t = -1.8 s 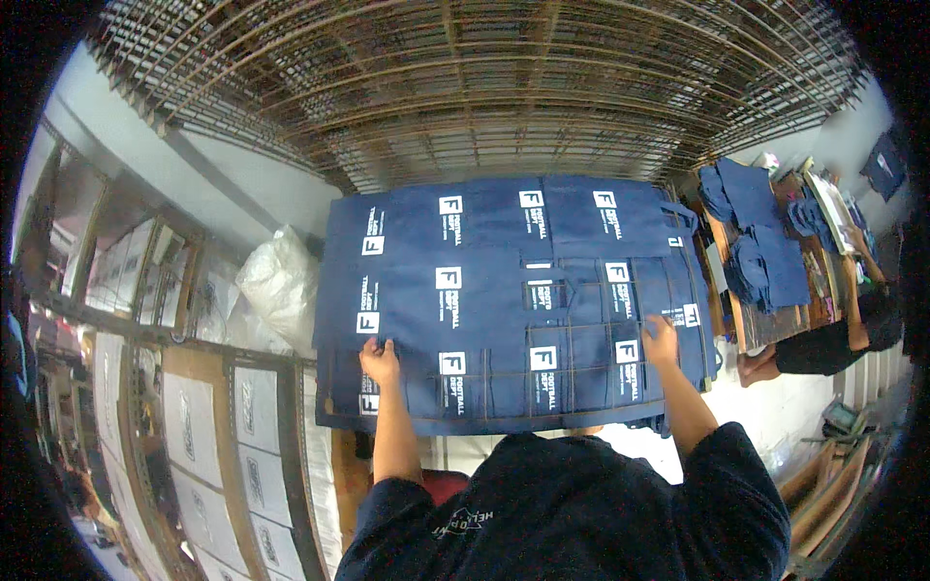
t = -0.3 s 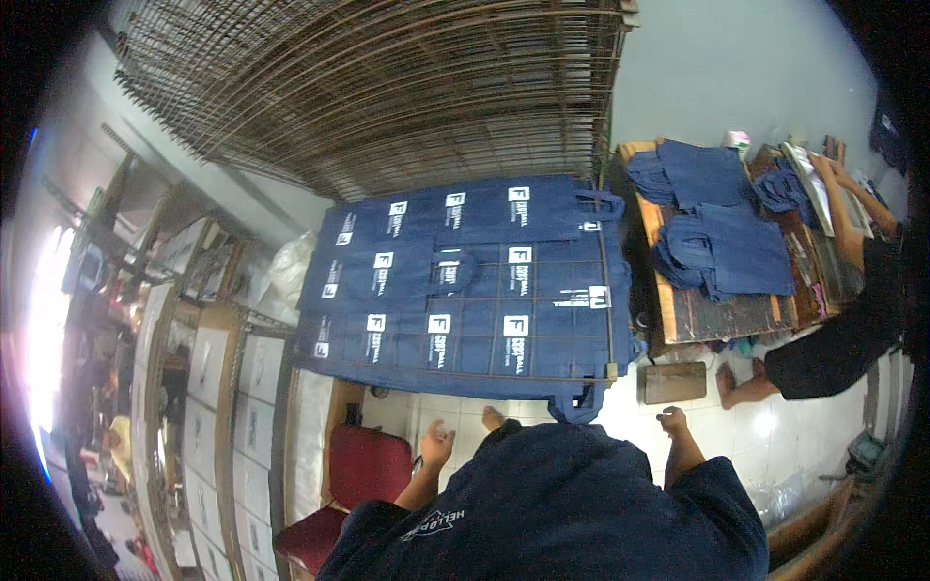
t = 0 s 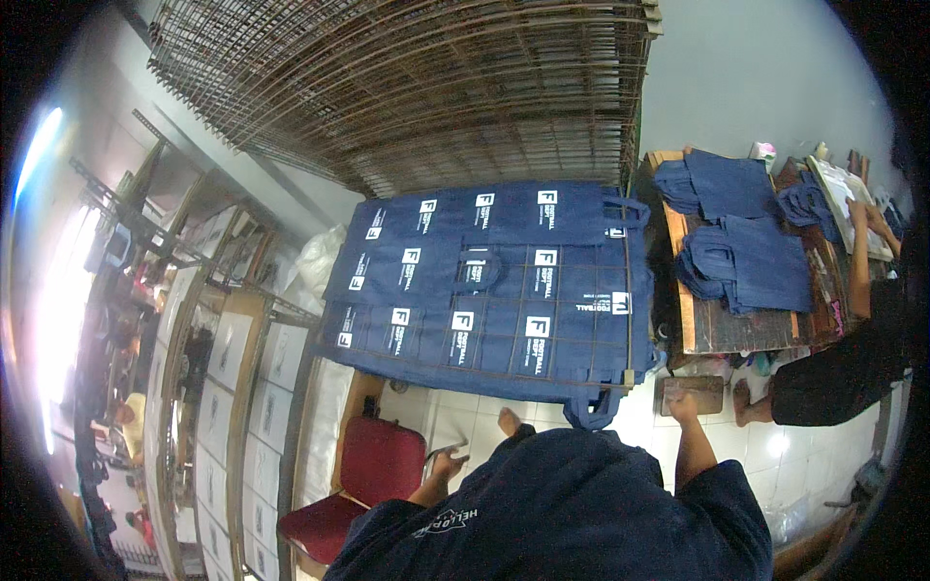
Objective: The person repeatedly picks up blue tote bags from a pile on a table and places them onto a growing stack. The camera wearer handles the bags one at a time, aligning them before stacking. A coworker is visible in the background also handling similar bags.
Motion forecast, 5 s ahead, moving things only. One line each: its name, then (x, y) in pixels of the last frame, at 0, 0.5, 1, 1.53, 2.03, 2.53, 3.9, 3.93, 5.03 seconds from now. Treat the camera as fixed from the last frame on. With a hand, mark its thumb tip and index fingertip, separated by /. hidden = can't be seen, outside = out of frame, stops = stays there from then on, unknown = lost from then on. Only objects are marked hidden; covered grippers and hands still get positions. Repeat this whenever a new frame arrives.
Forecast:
blue tote bag with white logo: hidden hidden (827, 209) (827, 209) (767, 240) (758, 245) (574, 204) (568, 194) (455, 263)
left hand: (467, 456)/(460, 452) (494, 447)/(483, 437) (483, 445)/(473, 435) (467, 445)/(456, 437) (434, 481)/(424, 470) (495, 416)/(487, 403) (468, 156)/(462, 136) (469, 150)/(462, 128) (394, 288)/(399, 277)
right hand: (669, 399)/(674, 392) (670, 412)/(678, 403) (687, 416)/(687, 417) (745, 298)/(755, 295) (688, 258)/(696, 236) (700, 220)/(701, 203) (749, 340)/(737, 324) (740, 333)/(729, 314) (553, 259)/(555, 241)

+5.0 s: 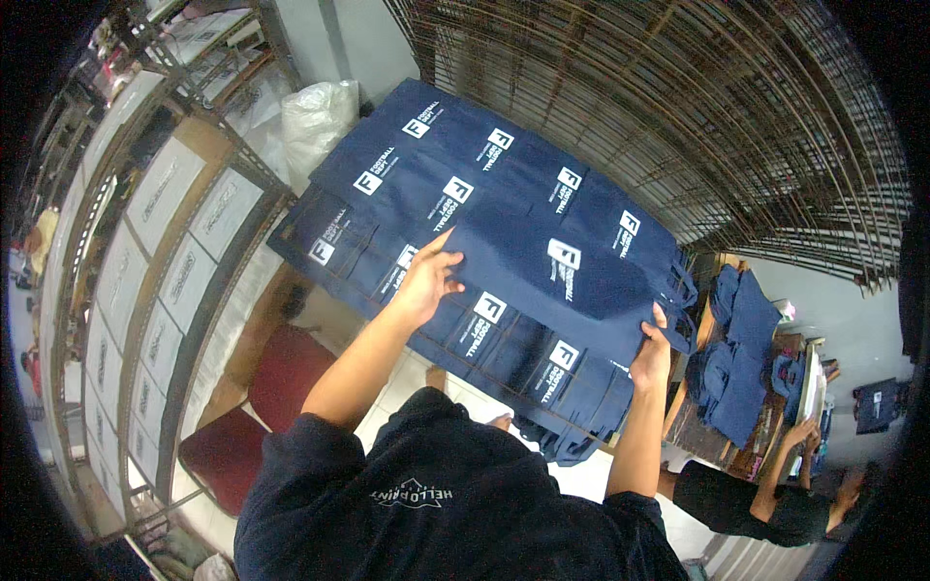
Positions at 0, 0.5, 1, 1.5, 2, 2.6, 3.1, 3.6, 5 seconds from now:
blue tote bag with white logo: (552, 270) (519, 253) (519, 247) stops
blue tote bag with white logo: hidden hidden (758, 373) (758, 373) (758, 373) (758, 373) (757, 380) (772, 393) (600, 296)
left hand: (457, 256)/(462, 235) (450, 260)/(442, 244) (446, 260)/(438, 243) (443, 258)/(434, 241) (433, 255)/(423, 241) (405, 367)/(398, 345) (369, 443)/(355, 428) (526, 406)/(517, 390) (527, 300)/(521, 283)
right hand: (642, 328)/(648, 305) (604, 306)/(608, 309) (599, 314)/(604, 321) (593, 315)/(601, 326) (585, 318)/(599, 335) (703, 387)/(713, 386) (701, 328)/(712, 322) (762, 337)/(760, 332) (703, 348)/(700, 340)

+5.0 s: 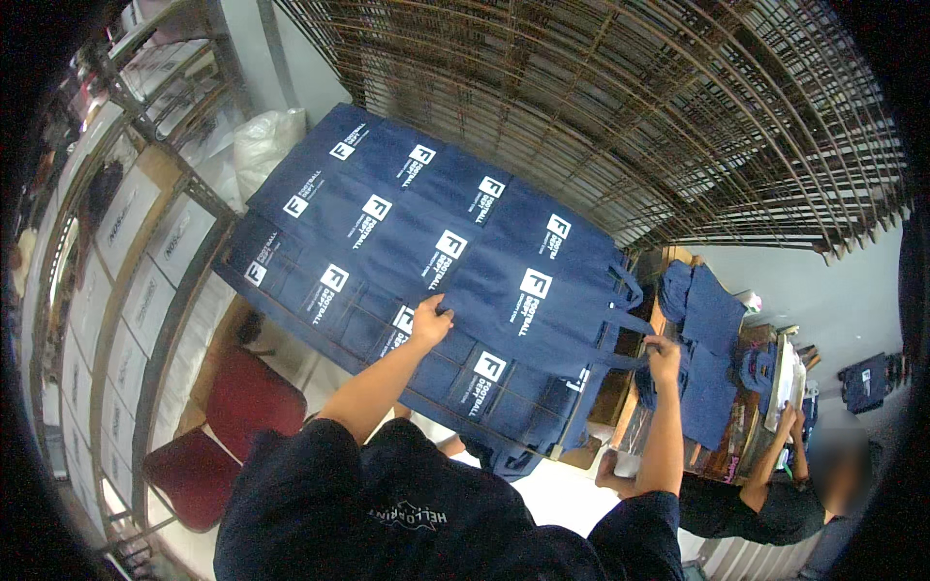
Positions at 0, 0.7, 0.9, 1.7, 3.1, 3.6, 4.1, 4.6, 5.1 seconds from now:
blue tote bag with white logo: hidden hidden hidden (750, 381) (753, 474) (599, 377) (345, 293) (225, 226) (258, 261)
left hand: (451, 312)/(446, 295) (443, 316)/(433, 297) (442, 317)/(432, 299) (361, 400)/(353, 377) (686, 498)/(676, 408) (584, 318)/(571, 298) (287, 236)/(297, 219) (188, 248)/(186, 241) (227, 292)/(216, 276)
right hand: (651, 348)/(647, 339) (629, 354)/(627, 347) (626, 355)/(626, 349) (682, 395)/(694, 394) (758, 375)/(785, 340) (782, 353)/(800, 292) (468, 361)/(455, 341) (305, 294)/(339, 261) (307, 317)/(331, 296)

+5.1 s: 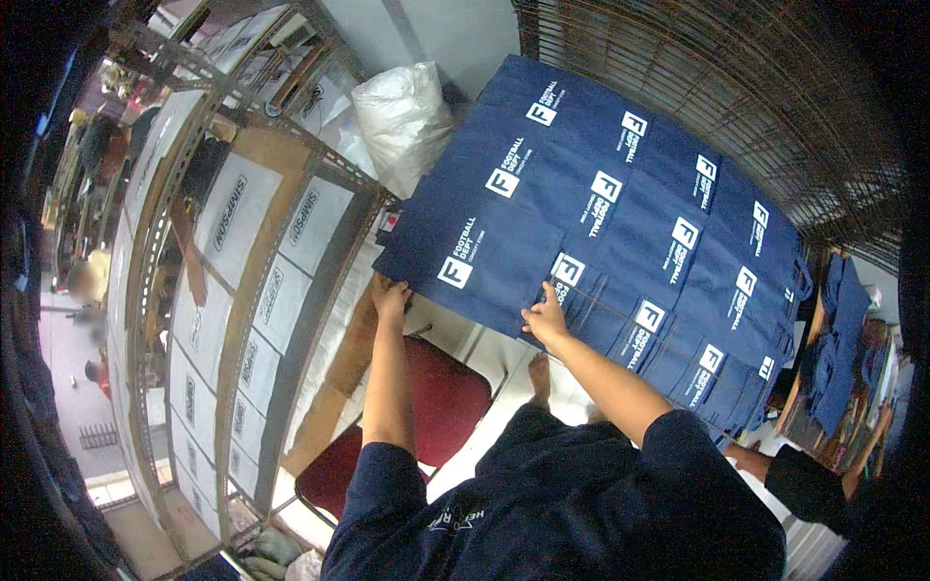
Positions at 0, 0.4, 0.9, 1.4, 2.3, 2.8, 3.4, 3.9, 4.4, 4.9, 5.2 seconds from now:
blue tote bag with white logo: hidden hidden hidden (862, 372) (862, 372) (862, 372) (850, 377) (854, 416) (799, 451) (581, 281) (560, 294)
left hand: (406, 284)/(384, 266) (404, 282)/(384, 265) (403, 279)/(392, 264) (403, 277)/(388, 264) (510, 402)/(500, 389) (494, 468)/(478, 454) (657, 415)/(654, 400) (806, 340)/(785, 364) (755, 348)/(753, 336) (498, 314)/(477, 296) (484, 304)/(462, 293)
right hand: (524, 310)/(546, 283) (521, 309)/(540, 286) (522, 309)/(539, 287) (523, 306)/(540, 286) (790, 389)/(799, 389) (821, 331)/(835, 325) (853, 337)/(863, 325) unknown

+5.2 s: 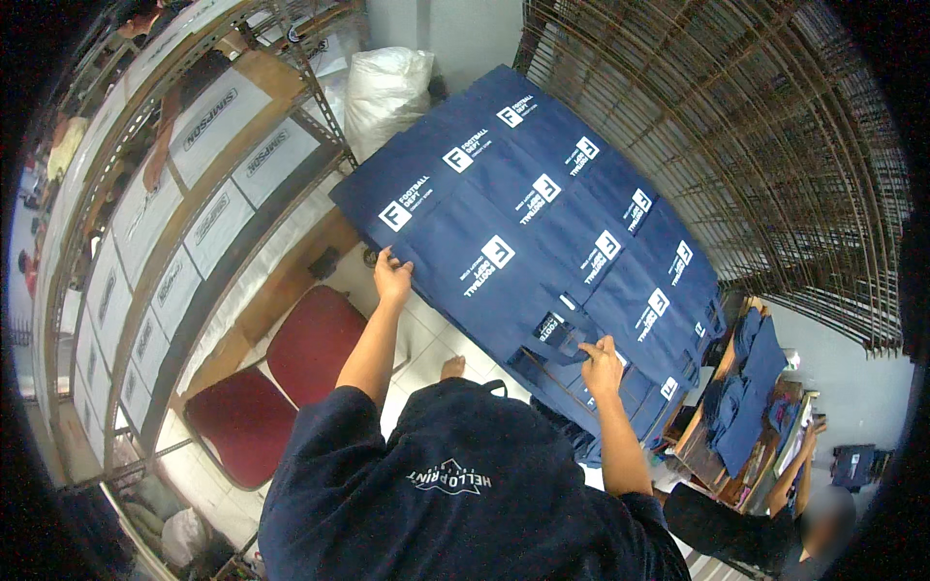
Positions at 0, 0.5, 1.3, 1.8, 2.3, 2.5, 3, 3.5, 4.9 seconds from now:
blue tote bag with white logo: hidden hidden hidden (774, 418) (774, 418) (774, 418) (774, 418) (770, 432) (546, 330)
left hand: (410, 264)/(393, 249) (408, 262)/(389, 248) (402, 262)/(382, 246) (394, 257)/(373, 244) (396, 352)/(393, 345) (426, 379)/(420, 365) (447, 446)/(436, 428) (620, 410)/(612, 393) (475, 320)/(473, 300)
right hand: (593, 359)/(582, 346) (600, 352)/(591, 335) (591, 351)/(585, 334) (584, 373)/(586, 337) (676, 428)/(683, 427) (710, 408)/(719, 409) (719, 364)/(724, 364) (784, 400)/(785, 396) (647, 395)/(648, 386)

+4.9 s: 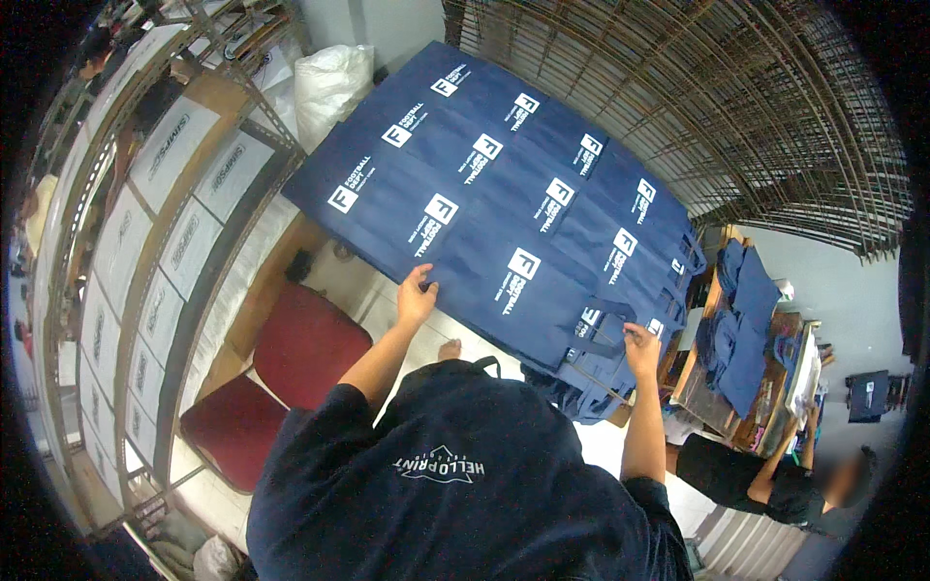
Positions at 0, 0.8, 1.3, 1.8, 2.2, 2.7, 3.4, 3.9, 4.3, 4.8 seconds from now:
blue tote bag with white logo: hidden hidden hidden hidden hidden (804, 377) (756, 350) (747, 390) (770, 422) (679, 410)
left hand: (436, 283)/(430, 264) (429, 275)/(421, 258) (425, 274)/(417, 258) (411, 277)/(401, 262) (403, 291)/(395, 281) (395, 381)/(393, 380) (430, 380)/(424, 371) (683, 343)/(664, 358) (712, 388)/(714, 391) (664, 376)/(678, 338)
right hand: (629, 335)/(628, 325) (618, 341)/(619, 329) (614, 345)/(617, 333) (604, 357)/(614, 350) (631, 397)/(635, 395) (728, 387)/(721, 387) (765, 373)/(763, 368) (827, 411)/(829, 388) (811, 485)/(817, 442) (730, 496)/(722, 450)

